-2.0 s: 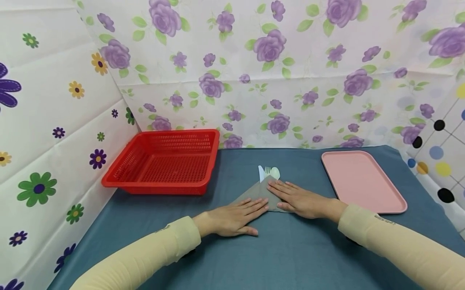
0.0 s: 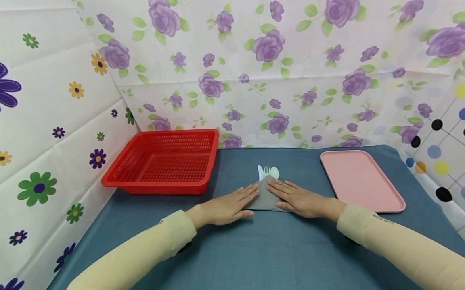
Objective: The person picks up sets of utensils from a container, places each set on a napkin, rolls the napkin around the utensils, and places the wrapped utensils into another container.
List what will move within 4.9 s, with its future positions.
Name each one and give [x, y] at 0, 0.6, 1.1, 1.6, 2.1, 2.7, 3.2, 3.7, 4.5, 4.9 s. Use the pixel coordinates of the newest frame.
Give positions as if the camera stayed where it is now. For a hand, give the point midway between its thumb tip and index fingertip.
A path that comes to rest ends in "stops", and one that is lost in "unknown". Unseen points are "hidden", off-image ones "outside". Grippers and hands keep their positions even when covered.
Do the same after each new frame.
gray napkin: [266, 196] [268, 196] [268, 196] [269, 195] [271, 195] [271, 195] [274, 195] stops
left hand: [253, 201] [260, 195] [260, 196] [263, 197] [267, 198] [270, 199] [270, 199] [270, 200] [275, 200] [275, 201]
right hand: [269, 194] [269, 194] [269, 194] [280, 199] [280, 199] [283, 202] [298, 207] [301, 207] [300, 204] [303, 208]

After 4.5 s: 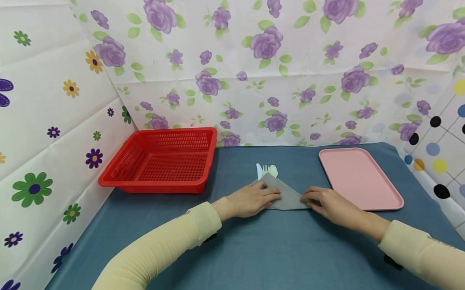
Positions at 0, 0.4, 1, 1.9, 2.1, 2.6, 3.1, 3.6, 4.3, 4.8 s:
left hand: [274, 199] [273, 199] [274, 199] [274, 199] [273, 199] [271, 196] [267, 189] [268, 194] [260, 200] [261, 205]
right hand: [298, 203] [302, 207] [299, 202] [300, 198] [298, 196] [286, 192] [278, 190] [272, 195] [269, 196] [268, 195]

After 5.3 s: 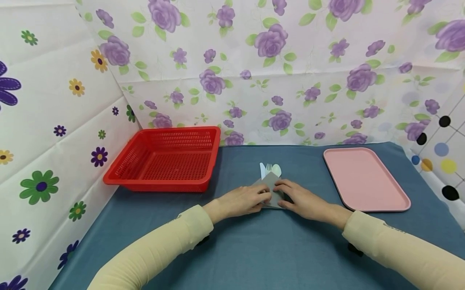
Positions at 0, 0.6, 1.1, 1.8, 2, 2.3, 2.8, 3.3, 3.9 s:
right hand: [271, 195] [271, 195] [270, 196] [273, 196] [273, 196] [275, 193] [278, 191] [285, 199] [283, 206]

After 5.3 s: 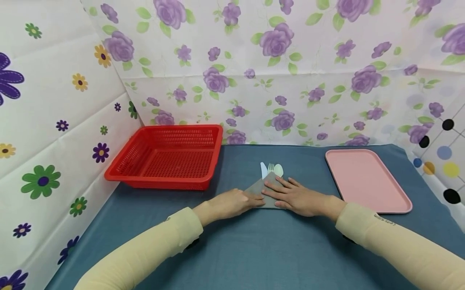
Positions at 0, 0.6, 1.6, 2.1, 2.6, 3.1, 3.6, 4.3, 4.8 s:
left hand: [257, 204] [260, 213] [256, 199] [243, 201] [238, 203] [240, 200] [241, 201] [253, 197] [258, 195]

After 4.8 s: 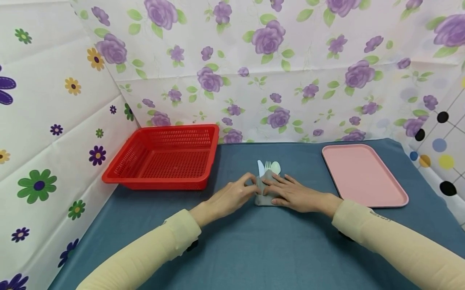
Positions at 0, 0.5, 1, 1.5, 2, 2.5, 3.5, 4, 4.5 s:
left hand: [255, 193] [266, 194] [270, 192] [264, 200] [266, 200] stops
right hand: [264, 197] [265, 187] [265, 188] [265, 189] [266, 190] [266, 191] [266, 187] stops

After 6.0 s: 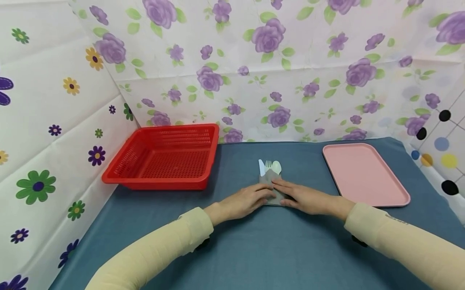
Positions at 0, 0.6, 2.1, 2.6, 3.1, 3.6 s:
right hand: [272, 191] [272, 189] [272, 193] [273, 196] [275, 201] [275, 201]

